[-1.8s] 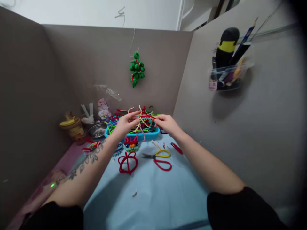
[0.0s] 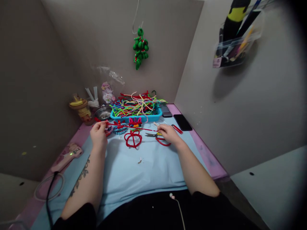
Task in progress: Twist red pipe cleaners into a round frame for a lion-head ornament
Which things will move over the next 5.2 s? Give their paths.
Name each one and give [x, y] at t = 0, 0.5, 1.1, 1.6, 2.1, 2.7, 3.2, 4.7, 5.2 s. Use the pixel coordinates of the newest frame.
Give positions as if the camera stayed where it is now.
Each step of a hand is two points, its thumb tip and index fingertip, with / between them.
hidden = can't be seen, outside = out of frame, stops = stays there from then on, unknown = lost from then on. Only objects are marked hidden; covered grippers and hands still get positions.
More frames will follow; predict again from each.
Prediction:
long red pipe cleaner: [133, 127] [133, 124] [135, 124] [136, 122] [137, 119] [135, 123] [136, 120] [136, 122] [138, 123]
left hand: [105, 122]/[107, 123] [107, 122]/[109, 122] [109, 122]/[110, 123] [109, 121]/[110, 121] [111, 120]/[112, 120] [109, 120]/[111, 122] [111, 120]/[112, 122] [113, 123]/[113, 127] [112, 122]/[113, 128]
right hand: [159, 131]/[157, 133] [161, 128]/[159, 130] [162, 126]/[159, 127] [163, 126]/[160, 125] [164, 126]/[161, 125] [163, 127]/[160, 127] [163, 127]/[160, 127] [161, 128]/[159, 126] [165, 125]/[163, 122]

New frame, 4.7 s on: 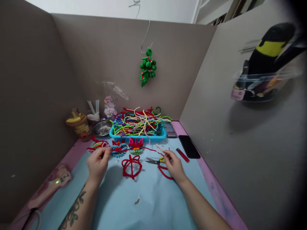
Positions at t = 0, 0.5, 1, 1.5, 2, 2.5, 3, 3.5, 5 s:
long red pipe cleaner: [138, 148] [140, 151] [142, 150] [140, 150] [134, 155] [142, 154] [139, 157] [145, 164] [156, 172]
left hand: [111, 149]/[110, 154] [110, 150]/[110, 156] [115, 155]/[113, 163] [109, 152]/[110, 158] [101, 151]/[102, 158] [108, 155]/[106, 162] [113, 153]/[112, 159] [122, 163]/[122, 169] [129, 168]/[134, 162]
right hand: [166, 156]/[163, 153] [171, 154]/[169, 149] [170, 152]/[166, 147] [171, 151]/[167, 146] [169, 156]/[165, 154] [174, 155]/[170, 152] [167, 159]/[162, 158] [155, 169]/[152, 160] [140, 170]/[138, 169]

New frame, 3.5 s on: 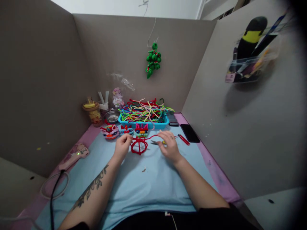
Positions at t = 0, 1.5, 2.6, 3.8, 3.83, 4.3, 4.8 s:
long red pipe cleaner: [151, 137] [159, 145] [167, 151] [168, 150] [168, 150] [160, 145] [159, 145]
left hand: [132, 136]/[132, 141] [136, 142]/[140, 138] [140, 146]/[141, 139] [141, 151]/[141, 140] [141, 152]/[141, 140] [140, 147]/[139, 138] [140, 149]/[142, 142]
right hand: [159, 142]/[156, 134] [146, 144]/[144, 144] [146, 147]/[144, 146] [147, 147]/[144, 146] [147, 146]/[144, 146] [146, 147]/[144, 144] [144, 145]/[145, 150]

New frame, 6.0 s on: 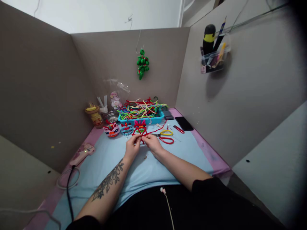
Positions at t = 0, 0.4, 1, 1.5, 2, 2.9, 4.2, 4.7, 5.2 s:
long red pipe cleaner: [156, 130] [157, 131] [161, 127] [156, 133] [162, 136] [165, 143] [165, 142] [165, 139] [166, 139]

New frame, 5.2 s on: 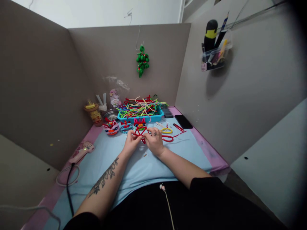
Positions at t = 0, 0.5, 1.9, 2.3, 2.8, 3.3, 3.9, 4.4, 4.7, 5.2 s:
long red pipe cleaner: [165, 137] [165, 139] [162, 140] [151, 137] [159, 133] [157, 135] [153, 126] [151, 132] [150, 131] [151, 128]
round red pipe cleaner frame: [141, 135] [141, 136] [139, 136] [139, 136] [138, 135] [140, 138] [133, 133] [136, 135] [132, 132] [134, 134]
left hand: [142, 137]/[136, 134] [142, 137]/[137, 132] [141, 138]/[138, 130] [140, 138]/[138, 131] [139, 138]/[136, 129] [141, 139]/[140, 137] [132, 132]/[128, 130] [132, 134]/[128, 131] [127, 132]/[123, 129] [131, 133]/[127, 131]
right hand: [145, 136]/[144, 136] [145, 135]/[144, 135] [144, 138]/[142, 138] [146, 135]/[144, 136] [145, 136]/[144, 136] [145, 136]/[144, 136] [165, 122]/[164, 123] [162, 125]/[160, 122] [155, 131]/[154, 131] [155, 127]/[156, 127]

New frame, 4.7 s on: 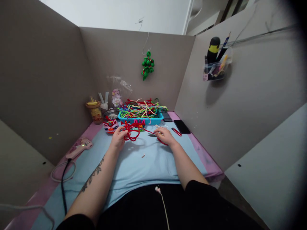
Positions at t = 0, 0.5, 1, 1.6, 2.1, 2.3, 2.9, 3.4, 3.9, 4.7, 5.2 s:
long red pipe cleaner: [150, 132] [152, 130] [157, 136] [154, 136] [153, 138] [154, 140] [153, 138] [156, 139] [152, 132] [143, 131] [134, 144]
round red pipe cleaner frame: [132, 132] [135, 134] [135, 134] [136, 135] [139, 137] [140, 138] [140, 139] [142, 139] [143, 137] [139, 134] [135, 133]
left hand: [128, 131]/[124, 129] [132, 133]/[128, 130] [133, 134]/[129, 131] [134, 134]/[130, 131] [136, 136]/[133, 133] [137, 137]/[134, 133] [137, 137]/[134, 133] [139, 137]/[136, 133] [141, 136]/[138, 133] [136, 133]/[132, 131] [133, 132]/[129, 130]
right hand: [155, 133]/[153, 133] [155, 129]/[156, 129] [159, 127]/[154, 129] [155, 130]/[151, 130] [149, 136]/[149, 136] [146, 138]/[146, 138] [145, 140]/[144, 140] [142, 143]/[144, 140] [145, 137]/[153, 127] [142, 146]/[140, 146] [158, 139]/[154, 141]

